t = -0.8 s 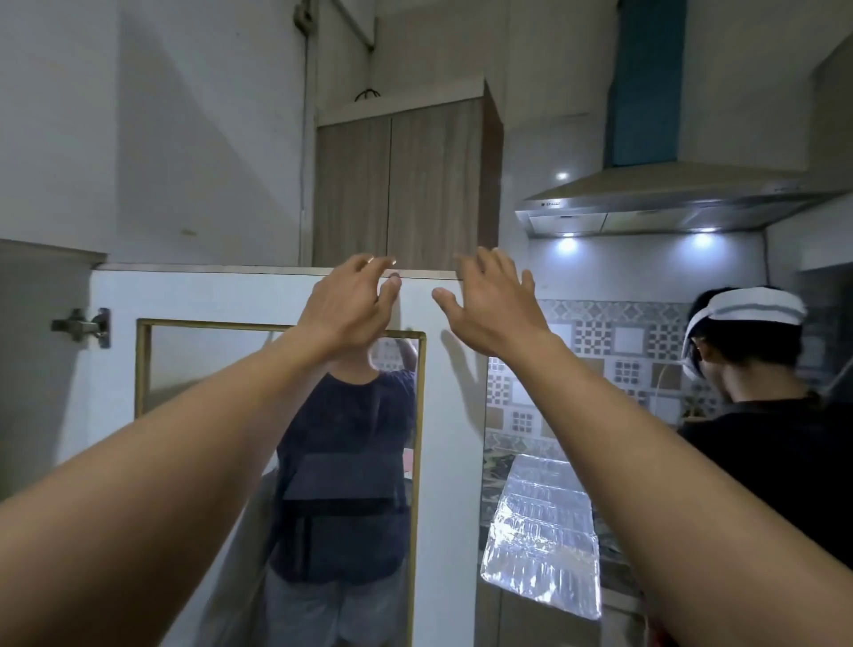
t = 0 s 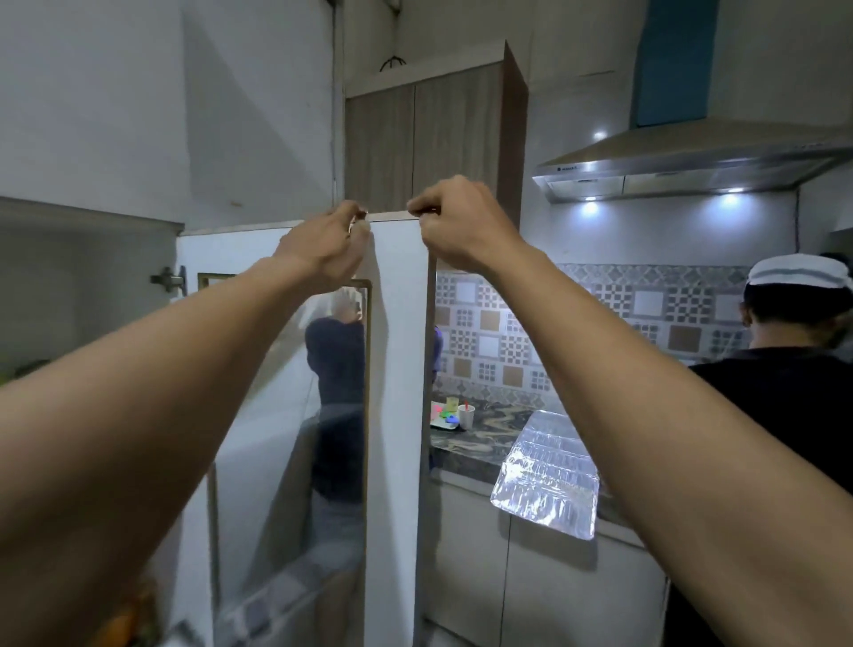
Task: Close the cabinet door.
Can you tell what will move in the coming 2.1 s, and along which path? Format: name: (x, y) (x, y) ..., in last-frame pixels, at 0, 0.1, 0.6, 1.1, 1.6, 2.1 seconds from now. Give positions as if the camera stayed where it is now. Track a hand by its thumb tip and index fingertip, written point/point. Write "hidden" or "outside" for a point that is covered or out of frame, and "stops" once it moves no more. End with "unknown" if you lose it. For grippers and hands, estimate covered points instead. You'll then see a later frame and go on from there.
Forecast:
wood-framed glass cabinet door: (300, 454) (277, 477) outside outside outside outside
left hand: (365, 215)/(361, 215) (327, 201)/(332, 210) outside outside outside outside
right hand: (434, 223)/(411, 215) (389, 209)/(375, 200) outside outside outside outside

